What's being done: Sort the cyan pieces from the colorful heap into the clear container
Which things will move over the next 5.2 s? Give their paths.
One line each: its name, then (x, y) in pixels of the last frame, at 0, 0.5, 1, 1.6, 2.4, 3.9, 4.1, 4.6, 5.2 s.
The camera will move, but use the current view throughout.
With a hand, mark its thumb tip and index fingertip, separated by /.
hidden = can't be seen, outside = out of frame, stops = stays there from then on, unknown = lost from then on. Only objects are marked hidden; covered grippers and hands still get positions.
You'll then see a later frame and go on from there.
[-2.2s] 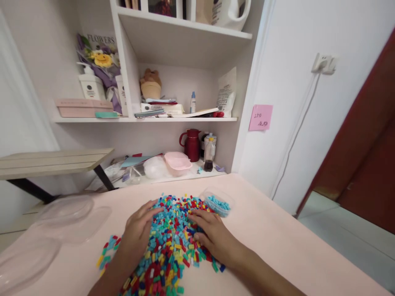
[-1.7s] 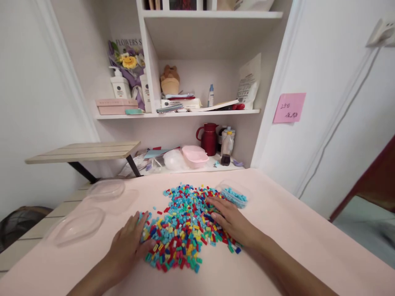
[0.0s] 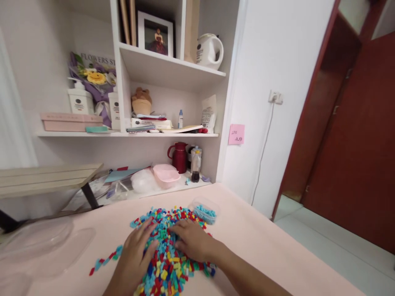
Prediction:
small cyan plastic pieces: hidden hidden hidden hidden hidden hidden hidden (185, 232) (193, 232)
left hand: (153, 241)/(156, 226) (161, 248)/(164, 232) (161, 246)/(166, 232) (168, 249)/(176, 238) (165, 245)/(172, 236) (166, 247)/(176, 241) stops
right hand: (177, 247)/(168, 228) (191, 245)/(182, 243) (184, 238)/(178, 237) (185, 244)/(180, 244) (190, 215)/(187, 218) (186, 253)/(179, 249) (185, 252)/(180, 250) (183, 234)/(182, 233) (191, 217)/(183, 220)

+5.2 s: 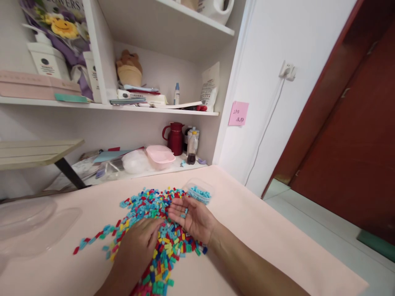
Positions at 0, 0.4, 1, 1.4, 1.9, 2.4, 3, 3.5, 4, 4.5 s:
small cyan plastic pieces: (185, 213) (181, 213) (176, 216) (168, 215) (178, 206) hidden hidden hidden hidden hidden
left hand: (156, 227)/(165, 222) (157, 226)/(164, 218) (168, 231)/(174, 225) (163, 227)/(165, 227) (159, 222)/(159, 219) (156, 223)/(157, 218) (156, 222)/(157, 219) (157, 222)/(159, 221) (159, 224)/(160, 222) (159, 224)/(160, 222)
right hand: (183, 198)/(175, 202) (182, 203)/(173, 196) (186, 193)/(170, 198) (180, 200)/(168, 202) (174, 206)/(173, 202) (206, 183)/(202, 178) (178, 210)/(173, 211) (174, 214)/(172, 216) (165, 218)/(165, 220) (164, 218)/(166, 218)

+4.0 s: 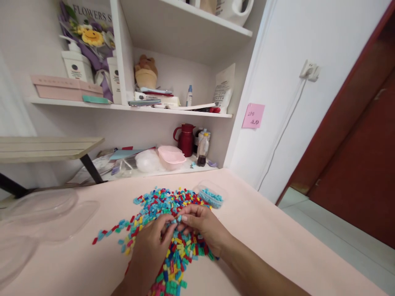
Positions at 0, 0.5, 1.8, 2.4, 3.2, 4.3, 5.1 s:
small cyan plastic piece: (179, 219) (178, 217) (217, 184) hidden hidden hidden hidden
right hand: (179, 217)/(178, 219) (179, 217)/(179, 217) (220, 185)/(217, 184) (223, 183)/(218, 182) (218, 184)/(210, 188) (205, 201)/(199, 199) (190, 223)/(187, 226)

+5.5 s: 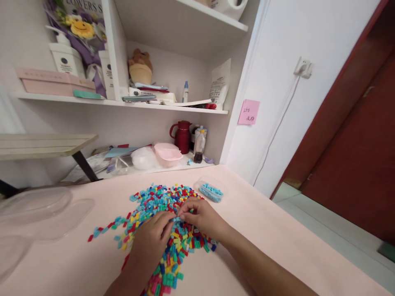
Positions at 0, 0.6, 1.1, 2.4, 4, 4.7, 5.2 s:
left hand: (169, 221)/(176, 218) (172, 223)/(177, 217) (172, 221)/(175, 219) (166, 215)/(169, 209) (166, 215)/(168, 210) (175, 228)/(182, 220) (175, 227)/(178, 205)

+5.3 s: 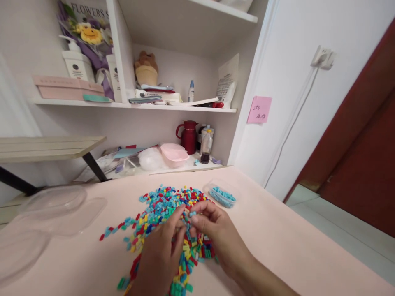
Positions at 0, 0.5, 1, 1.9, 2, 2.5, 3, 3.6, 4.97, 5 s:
left hand: (180, 229)/(184, 209) (171, 224)/(180, 218) (177, 234)/(186, 230) (178, 225)/(182, 222) (178, 225)/(183, 221) (178, 230)/(186, 222) (184, 227)/(183, 211) (184, 229)/(190, 222) (183, 227)/(186, 222) (183, 227)/(185, 222)
right hand: (191, 216)/(193, 213) (197, 204)/(192, 214) (193, 228)/(188, 226) (198, 218)/(193, 217) (200, 223)/(195, 219) (195, 232)/(188, 231) (190, 218)/(191, 220) (190, 218)/(198, 229) (186, 223)/(187, 231) (186, 223)/(187, 231)

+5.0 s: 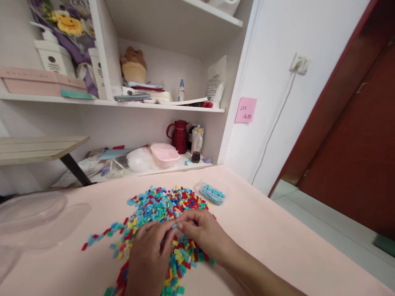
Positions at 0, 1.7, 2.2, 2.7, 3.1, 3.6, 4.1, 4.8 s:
right hand: (176, 224)/(177, 232) (220, 177)/(214, 178) (207, 183)/(196, 187) (201, 189)/(196, 193) (193, 200)/(191, 203) (192, 230)/(186, 223) (188, 233)/(186, 229) (177, 227)/(183, 227)

